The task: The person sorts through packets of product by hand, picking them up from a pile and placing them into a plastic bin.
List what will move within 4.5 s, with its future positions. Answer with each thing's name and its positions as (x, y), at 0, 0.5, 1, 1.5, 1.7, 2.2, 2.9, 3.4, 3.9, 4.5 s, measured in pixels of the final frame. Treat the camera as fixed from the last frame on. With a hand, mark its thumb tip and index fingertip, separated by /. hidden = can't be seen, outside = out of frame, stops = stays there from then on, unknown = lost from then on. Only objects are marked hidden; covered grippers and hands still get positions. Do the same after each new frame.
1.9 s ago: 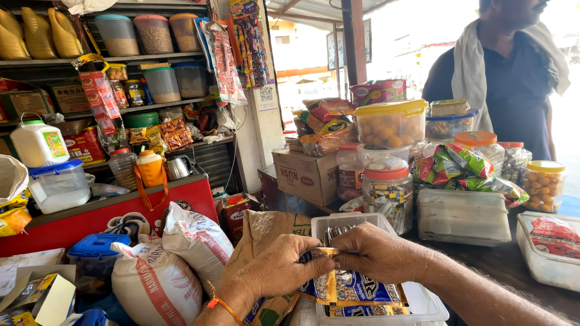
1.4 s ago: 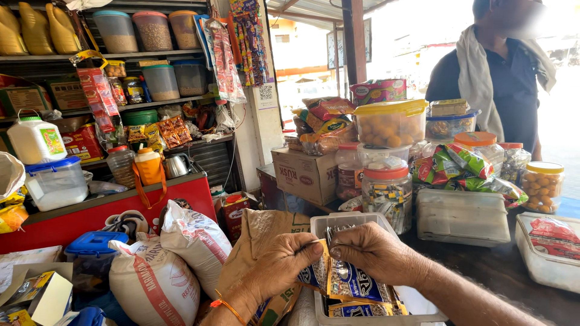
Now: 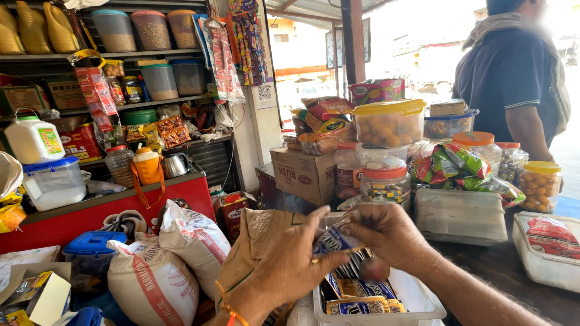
strip of blue and gold sachets: (328, 246) (303, 239) (308, 257) (312, 269) (312, 271) (310, 260) (275, 248) (310, 228) (283, 258) (305, 283)
blue and gold sachet: hidden (352, 226) (360, 263) (363, 276) (365, 273) (358, 270) (381, 251) (366, 286) (366, 286) hidden
blue and gold sachet: hidden hidden hidden hidden hidden hidden hidden hidden (328, 220) (359, 285)
left hand: (341, 259)/(325, 210) (288, 229)/(293, 224) (302, 234)/(302, 236) (334, 258)/(322, 244) (333, 253)/(330, 252) (325, 269)/(323, 253) (273, 223)/(273, 214) (312, 226)/(298, 194) (285, 250)/(292, 246) (320, 259)/(323, 266)
right hand: (346, 231)/(347, 236) (368, 210)/(360, 213) (347, 260)/(342, 242) (334, 255)/(339, 251) (332, 259)/(339, 252) (345, 271)/(341, 258) (368, 240)/(367, 236) (328, 232)/(329, 226) (339, 207)/(333, 207) (329, 272)/(335, 262)

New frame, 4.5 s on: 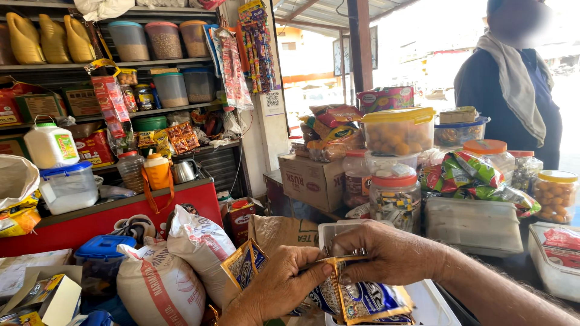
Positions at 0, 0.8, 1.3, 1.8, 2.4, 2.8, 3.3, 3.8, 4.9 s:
blue and gold sachet: (372, 295) (375, 297) (371, 299) (366, 299) (355, 297) hidden hidden hidden hidden
left hand: (332, 268)/(335, 275) (338, 287)/(342, 285) (332, 289)/(339, 284) (332, 295)/(340, 287) (333, 285)/(330, 250) (327, 271)/(326, 266) (319, 263)/(317, 270) (315, 261)/(320, 266) (330, 269)/(326, 263)
right hand: (341, 281)/(347, 271) (345, 281)/(349, 280) (340, 282)/(340, 279) (337, 284)/(336, 276) (335, 282)/(338, 262) (336, 299)/(332, 287) (343, 305)/(347, 299) (350, 303)/(361, 302) (333, 275)/(337, 275)

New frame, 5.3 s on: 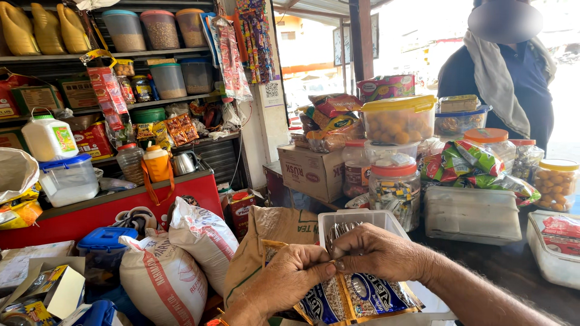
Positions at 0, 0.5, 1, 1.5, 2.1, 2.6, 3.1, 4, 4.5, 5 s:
strip of blue and gold sachets: (324, 301) (325, 297) (326, 292) (289, 262) (330, 270) (326, 292) (325, 298) (323, 297) (312, 274) (335, 251)
blue and gold sachet: (377, 293) (380, 293) (383, 283) (392, 266) (387, 298) hidden hidden hidden hidden hidden
blue and gold sachet: hidden hidden hidden hidden (361, 249) (366, 274) (373, 290) (380, 288) stops
left hand: (336, 269)/(340, 275) (333, 264)/(334, 271) (336, 257)/(325, 265) (287, 218)/(286, 230) (345, 254)/(339, 243) (335, 290)/(338, 278) (340, 281)/(340, 281) (337, 268)/(329, 272) (317, 237)/(308, 241) (338, 271)/(325, 222)
right hand: (335, 273)/(339, 274) (338, 268)/(351, 271) (347, 256)/(365, 261) (369, 227)/(386, 235) (364, 225)/(349, 232) (372, 248)/(360, 241) (343, 272)/(333, 264) (347, 258)/(367, 264) (363, 253)/(374, 260) (350, 236)/(335, 239)

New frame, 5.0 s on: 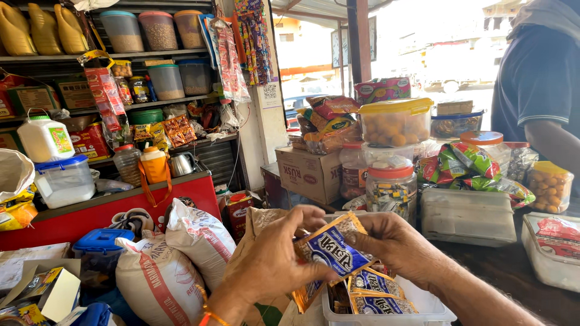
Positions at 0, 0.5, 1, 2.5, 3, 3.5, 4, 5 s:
strip of blue and gold sachets: (331, 254) (319, 243) (308, 265) (319, 299) (322, 301) (322, 300) (323, 305) (318, 293)
blue and gold sachet: hidden hidden (338, 264) (371, 290) (360, 290) (358, 291) (374, 298) (377, 279)
left hand: (333, 273)/(321, 224) (281, 218)/(280, 202) (305, 283)/(303, 259) (331, 284)/(325, 272) (335, 281)/(340, 279) (338, 279)/(331, 264) (338, 286)/(338, 273) (329, 249)/(318, 258)
right hand: (345, 238)/(330, 241) (356, 276)/(337, 273) (371, 278)/(361, 274) (361, 280)/(341, 265) (349, 278)/(336, 268) (343, 277)/(338, 270) (338, 287)/(337, 284) (347, 251)/(351, 253)

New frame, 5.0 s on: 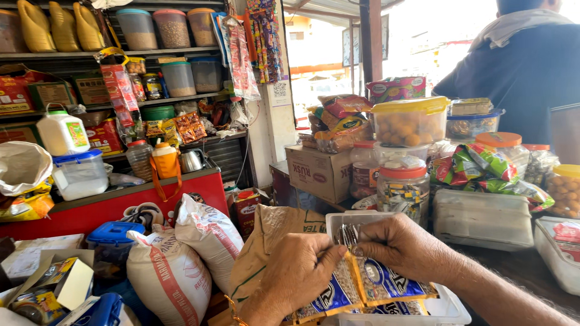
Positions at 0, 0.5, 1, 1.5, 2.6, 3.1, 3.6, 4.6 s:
strip of blue and gold sachets: (331, 292) (315, 297) (330, 291) (300, 274) (416, 205) (285, 221) (292, 264) (354, 293)
blue and gold sachet: (391, 279) (390, 289) stops
left hand: (343, 248)/(332, 256) (321, 250)/(317, 269) (345, 245)/(334, 245) (363, 245)/(352, 239) (501, 165)/(497, 169) (357, 168)/(350, 168) (363, 208)/(352, 215) (358, 273)/(369, 260)
right hand: (360, 250)/(364, 252) (374, 251)/(371, 245) (386, 253)/(387, 238) (392, 249)/(393, 223) (578, 192)/(542, 156) (422, 182)/(387, 157) (366, 204)/(353, 198) (397, 258)/(389, 256)

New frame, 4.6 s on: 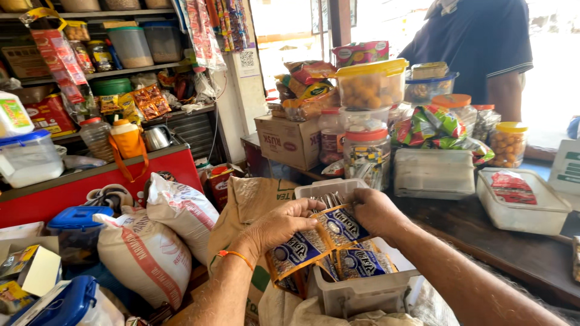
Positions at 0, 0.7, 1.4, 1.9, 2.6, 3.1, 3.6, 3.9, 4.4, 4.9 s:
strip of blue and gold sachets: (313, 243) (306, 249) (303, 254) (306, 253) (306, 243) (308, 240) (301, 240) (308, 242) (319, 231) (323, 240)
blue and gold sachet: (344, 226) (349, 248) (348, 251) (354, 249) (354, 229) (360, 221) (363, 224) (360, 259) stops
left hand: (316, 224)/(326, 213) (311, 234)/(315, 205) (315, 237)/(321, 210) (322, 229)/(319, 230) (319, 211)/(318, 220) (313, 205)/(318, 217) (308, 202)/(319, 214) (318, 204)/(320, 222) (325, 215)/(323, 216) (319, 222)/(324, 221)
right hand: (351, 209)/(344, 209) (329, 230)/(327, 232) (323, 234)/(321, 241) (324, 231)/(325, 234) (330, 201)/(331, 209) (344, 189)/(350, 201) (353, 192)/(360, 191) (339, 196)/(341, 215) (343, 202)/(337, 184) (353, 204)/(345, 195)

